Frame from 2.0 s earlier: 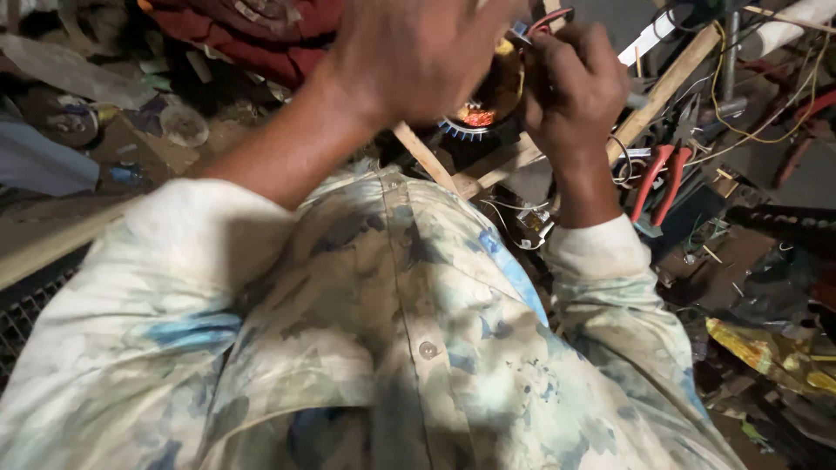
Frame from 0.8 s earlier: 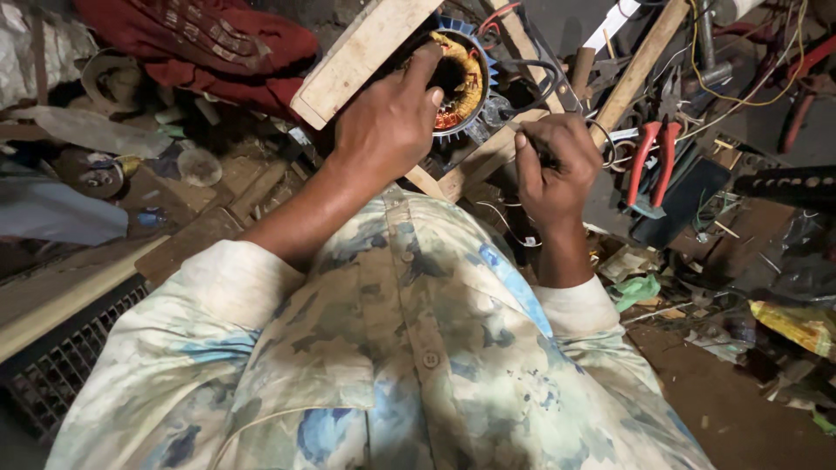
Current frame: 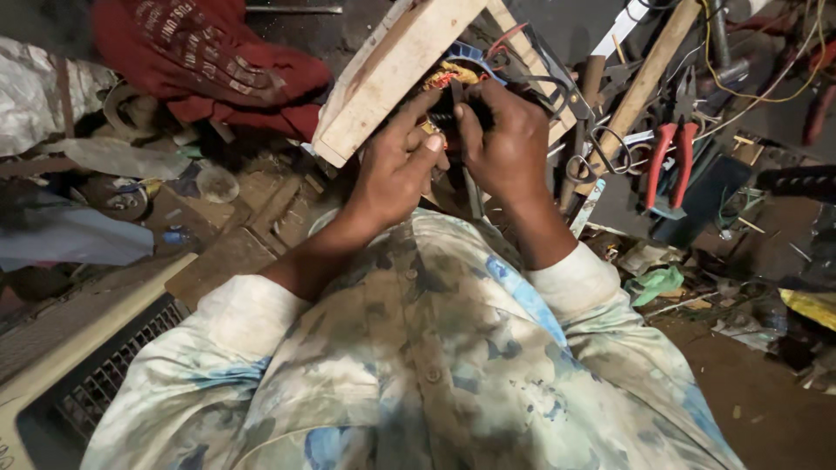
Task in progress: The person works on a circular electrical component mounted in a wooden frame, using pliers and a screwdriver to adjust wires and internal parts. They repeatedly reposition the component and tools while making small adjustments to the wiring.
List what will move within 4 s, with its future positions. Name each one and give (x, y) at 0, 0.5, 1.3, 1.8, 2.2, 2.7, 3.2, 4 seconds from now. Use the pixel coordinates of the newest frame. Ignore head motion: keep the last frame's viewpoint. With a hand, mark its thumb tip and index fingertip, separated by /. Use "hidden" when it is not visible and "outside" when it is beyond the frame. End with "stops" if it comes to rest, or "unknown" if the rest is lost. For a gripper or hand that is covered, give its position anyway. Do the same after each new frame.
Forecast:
silver metal-handled blade tool: (460, 99) (457, 103) (518, 124) (559, 138) (556, 135) (559, 133) (503, 144) (489, 207)
left hand: (436, 138)/(436, 92) (436, 135)/(447, 96) (424, 134)/(440, 99) (418, 137)/(436, 101) (416, 129)/(440, 98) (417, 133)/(440, 100) (386, 170)/(385, 120) (423, 88)/(426, 28)
right hand: (460, 107)/(472, 99) (456, 107)/(467, 99) (486, 118)/(483, 89) (468, 113)/(474, 86) (467, 112)/(472, 90) (470, 114)/(474, 94) (460, 130)/(469, 119) (434, 115)/(447, 99)

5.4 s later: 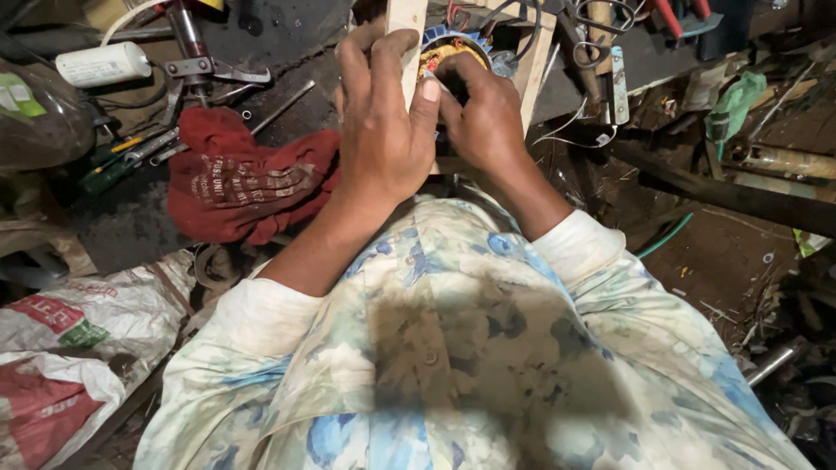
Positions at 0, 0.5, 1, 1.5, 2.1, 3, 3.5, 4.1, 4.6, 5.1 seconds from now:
wooden frame with blue motor stator: (441, 63) (438, 64) (435, 70) (440, 69) (444, 59) (446, 73) (421, 71) (403, 72) (394, 68) (387, 76)
silver metal-handled blade tool: (441, 86) (487, 74) (538, 61) (552, 38) (471, 66) (557, 11) outside outside stops
left hand: (433, 80)/(404, 38) (432, 81)/(406, 40) (430, 77)/(402, 38) (434, 71)/(405, 33) (433, 70)/(406, 34) (431, 73)/(404, 29) (384, 77)/(335, 17) (344, 86)/(299, 28) (328, 83)/(284, 27) (319, 104)/(278, 33)
right hand: (433, 88)/(443, 71) (450, 79)/(454, 58) (447, 88)/(441, 62) (454, 84)/(440, 66) (444, 84)/(453, 59) (480, 56)/(486, 29) (557, 2)/outside outside (582, 8)/(594, 9) (641, 26)/(648, 26)

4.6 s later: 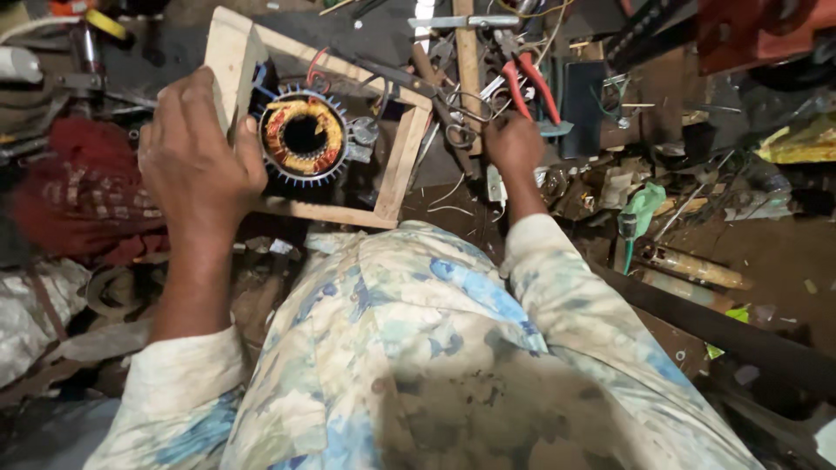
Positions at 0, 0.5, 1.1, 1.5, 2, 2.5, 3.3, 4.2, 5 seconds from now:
white charger with cable: (464, 202) (464, 202) (508, 200) (538, 202) (546, 187) (753, 271) (697, 232) (534, 84) outside
left hand: (241, 129)/(203, 79) (230, 144)/(198, 83) (231, 148)/(203, 91) (238, 149)/(207, 90) (250, 140)/(212, 86) (247, 144)/(212, 89) (511, 237)/(498, 222) (337, 220)/(313, 174) (229, 273)/(199, 260)
right hand: (484, 110)/(495, 113) (527, 131)/(535, 133) (488, 194)/(514, 180) (518, 183)/(522, 160) (547, 148)/(543, 141) (765, 292)/(756, 265) (731, 243)/(757, 197) (497, 57)/(497, 39) outside

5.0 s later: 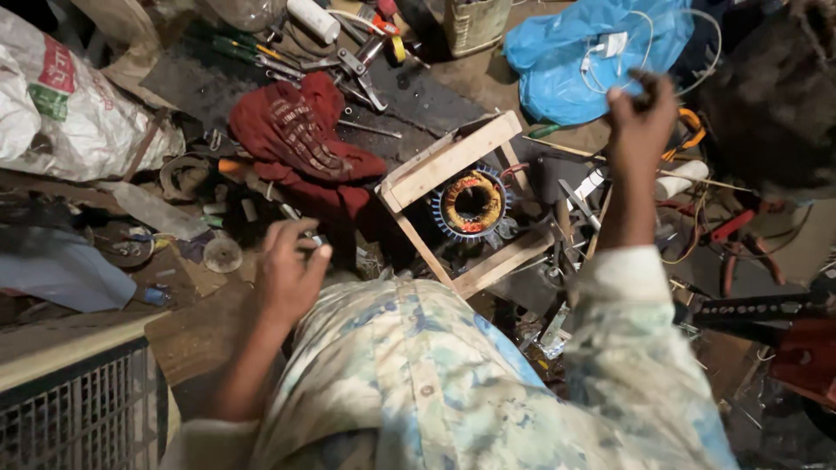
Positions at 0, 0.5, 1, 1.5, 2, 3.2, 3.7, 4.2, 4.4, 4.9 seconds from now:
dark flat metal file: hidden (534, 240) (406, 199) hidden hidden (333, 166) (452, 307) (528, 318) (519, 289) (495, 222)
left hand: (325, 247)/(315, 222) (353, 189)/(348, 164) (317, 177)/(322, 113) (293, 127)/(314, 93) (286, 122)/(304, 91) (139, 7)/outside (318, 159)/(326, 144) (365, 220)/(371, 193) (364, 234)/(365, 199) (344, 261)/(337, 237)
right hand: (608, 80)/(630, 59) (535, 244)/(541, 237) (396, 190)/(407, 184) (392, 169)/(401, 165) (419, 166)/(437, 163) (346, 180)/(352, 176) (454, 282)/(463, 297) (515, 300)/(530, 299) (504, 280)/(517, 278) (490, 223)/(498, 216)

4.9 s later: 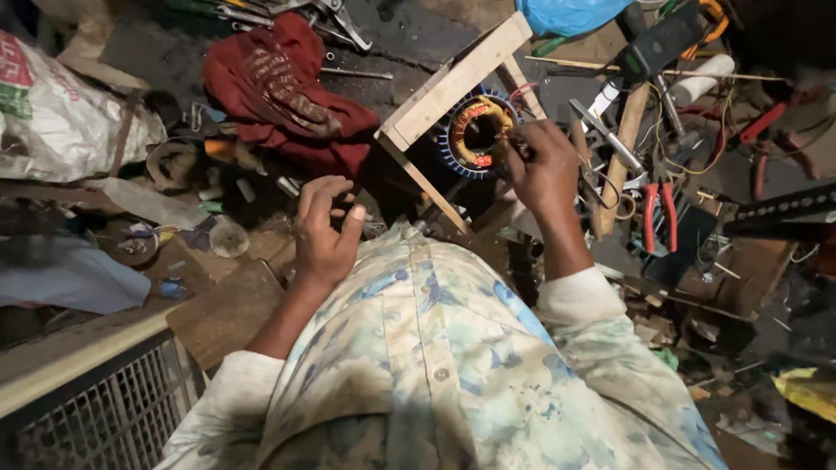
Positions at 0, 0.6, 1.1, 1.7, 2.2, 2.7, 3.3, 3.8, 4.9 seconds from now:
dark flat metal file: (512, 144) (482, 127) (481, 128) (516, 126) (473, 155) (471, 183) hidden hidden hidden
left hand: (361, 205)/(349, 182) (365, 203)/(354, 179) (367, 204)/(356, 185) (363, 206)/(353, 186) (455, 199)/(454, 161) (452, 222)/(453, 189) (446, 229)/(450, 204) (452, 248)/(456, 228) (443, 217)/(447, 195)
right hand: (507, 145)/(515, 136) (479, 127)/(476, 112) (482, 127)/(481, 110) (506, 121)/(518, 120) (475, 151)/(480, 127) (478, 160)/(488, 147) (491, 160)/(505, 144) (483, 152)/(494, 136) (479, 156)/(485, 136)

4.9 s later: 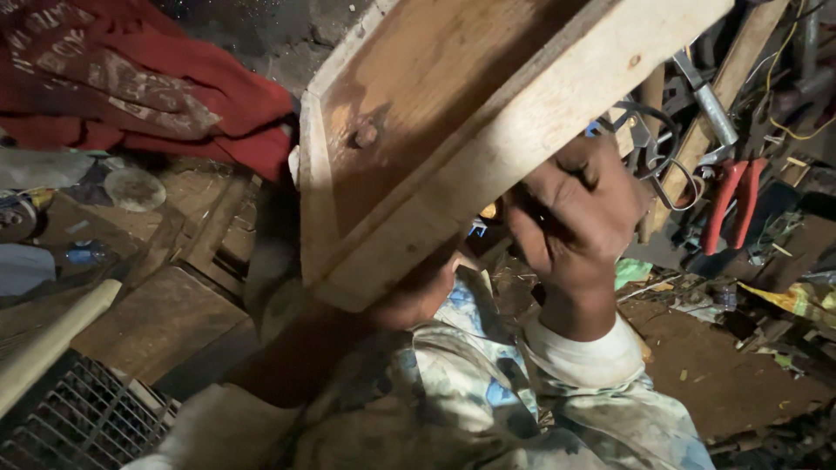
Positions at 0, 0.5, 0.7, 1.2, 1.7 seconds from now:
left hand: (428, 233)/(435, 206) (438, 252)/(439, 232) (441, 256)/(444, 239) (365, 241)/(358, 191) outside
right hand: (501, 186)/(518, 153) (503, 197)/(521, 167) (515, 188)/(531, 161) (491, 1)/outside outside

